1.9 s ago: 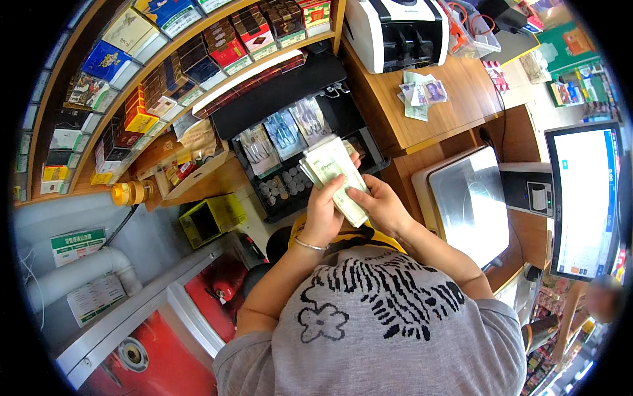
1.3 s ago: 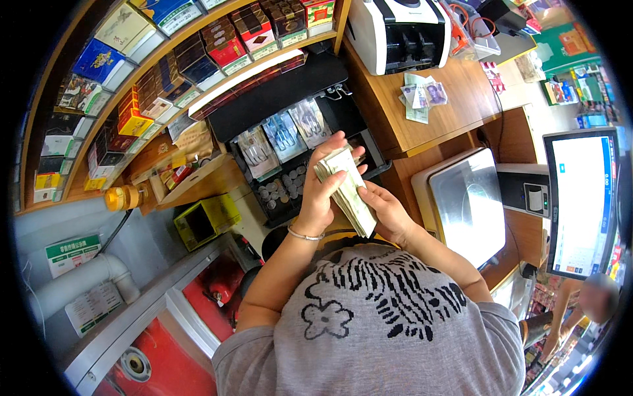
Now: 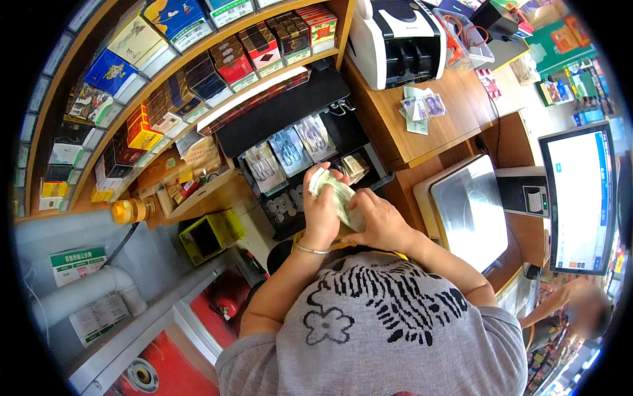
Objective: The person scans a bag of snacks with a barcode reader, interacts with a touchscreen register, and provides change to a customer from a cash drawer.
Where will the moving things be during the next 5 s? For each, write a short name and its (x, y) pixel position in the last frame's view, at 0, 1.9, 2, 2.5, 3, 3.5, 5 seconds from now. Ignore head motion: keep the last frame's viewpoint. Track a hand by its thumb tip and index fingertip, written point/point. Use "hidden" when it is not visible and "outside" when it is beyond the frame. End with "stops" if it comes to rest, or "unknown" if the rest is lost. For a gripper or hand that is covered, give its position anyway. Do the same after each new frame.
stack of green banknotes: (337, 198) (342, 119) stops
purple banknote: (429, 106) (432, 99) (431, 98) (359, 160) (318, 141) (313, 130) (313, 130)
single green banknote: (415, 115) (415, 115) (415, 115) (415, 115) (415, 115) (415, 115) (388, 146)
left hand: (333, 186)/(327, 164) (313, 156)/(316, 148) (314, 155)/(316, 147) (273, 125)/(283, 127) (314, 158)/(311, 144) (293, 164)/(293, 159) (345, 138)/(341, 130)
right hand: (349, 228)/(357, 203) (435, 113)/(434, 102) (440, 111)/(439, 99) (354, 142)/(355, 141) (327, 134)/(326, 126) (375, 141)/(383, 124) (398, 147)/(397, 137)

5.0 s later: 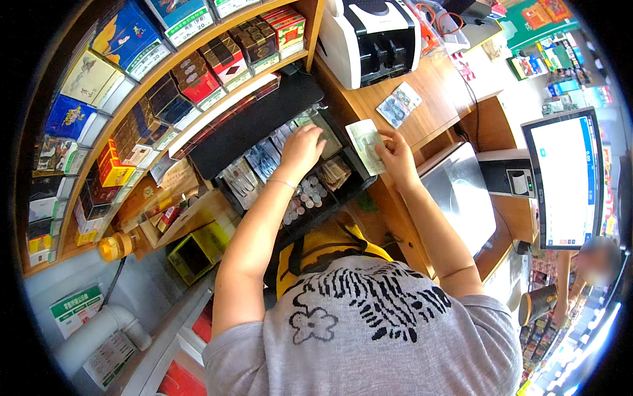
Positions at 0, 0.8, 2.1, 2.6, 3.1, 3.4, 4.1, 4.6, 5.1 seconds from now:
single green banknote: (368, 147) (366, 148) (316, 131) (321, 133) (318, 130) (316, 135) stops
blue ten-yuan banknote: (399, 105) (399, 105) (399, 105) (399, 105) (394, 118) (371, 159) (340, 192) (335, 207) (341, 219)
left hand: (322, 143)/(317, 135) (312, 134)/(313, 126) (309, 134)/(308, 120) (317, 146)/(314, 127) (326, 147)/(324, 138) (363, 171)/(356, 140) (300, 186)/(311, 187) (314, 203)/(317, 202) (322, 222)/(321, 219)
right hand: (378, 146)/(376, 136) (375, 150)/(368, 141) (309, 165)/(322, 138) (323, 159)/(330, 145) (374, 152)/(384, 130) (373, 161)/(374, 158) (353, 161)/(350, 170) (348, 179)/(343, 182) (366, 190)/(347, 179)

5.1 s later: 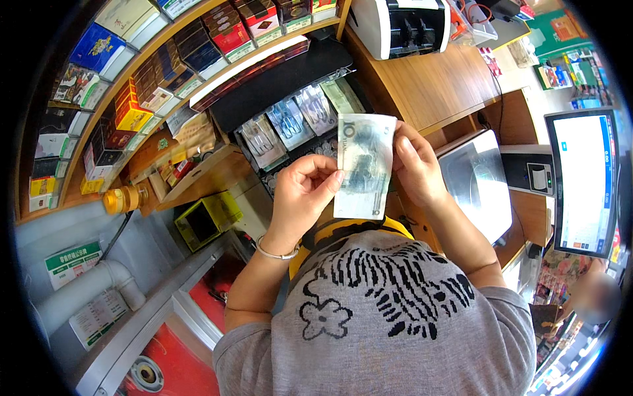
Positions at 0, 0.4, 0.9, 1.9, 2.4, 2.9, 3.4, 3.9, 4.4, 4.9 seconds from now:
blue ten-yuan banknote: (364, 166) (371, 156) (365, 175) (369, 160) (294, 125) (288, 126) (289, 127) (291, 122) (291, 122) hidden
black cash drawer: (313, 140) (313, 140) (313, 140) (313, 140) (313, 140) (313, 140) (313, 140) (313, 140) (313, 136) (330, 108)
left hand: (342, 175)/(341, 172) (332, 166)/(332, 166) (343, 179)/(340, 182) (253, 109)/(262, 109) (303, 150)/(290, 141) (281, 141)/(280, 133) (284, 149)/(284, 143) (317, 227)/(315, 225) (311, 217)/(311, 200) (286, 153)/(289, 137)
right hand: (392, 142)/(372, 134) (370, 157)/(363, 152) (368, 175)/(366, 169) (384, 162)/(375, 145) (306, 125)/(298, 110) (303, 131)/(297, 110) (291, 134)/(281, 119) (330, 95)/(323, 75) (384, 149)/(380, 141) (391, 214)/(393, 209)

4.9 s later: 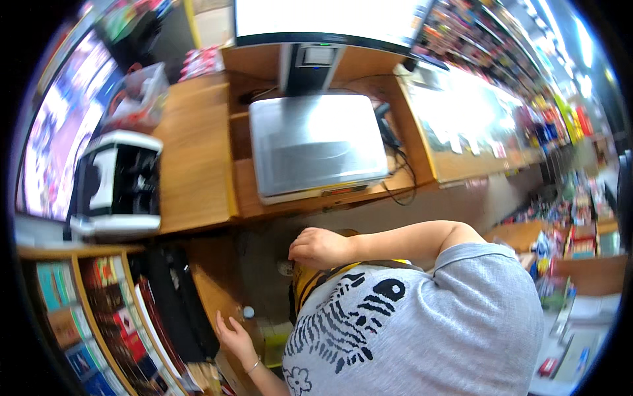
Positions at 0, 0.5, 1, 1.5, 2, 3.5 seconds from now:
left hand: (231, 319)/(218, 311) (276, 274)/(270, 265) (388, 225)/(385, 212) (454, 175)/(457, 165) (481, 207)/(482, 205) (548, 188)/(548, 188)
right hand: (299, 262)/(295, 259) (356, 238)/(352, 234) (426, 209)/(424, 205) (460, 234)/(459, 231) (479, 235)/(476, 236) (548, 190)/(547, 189)

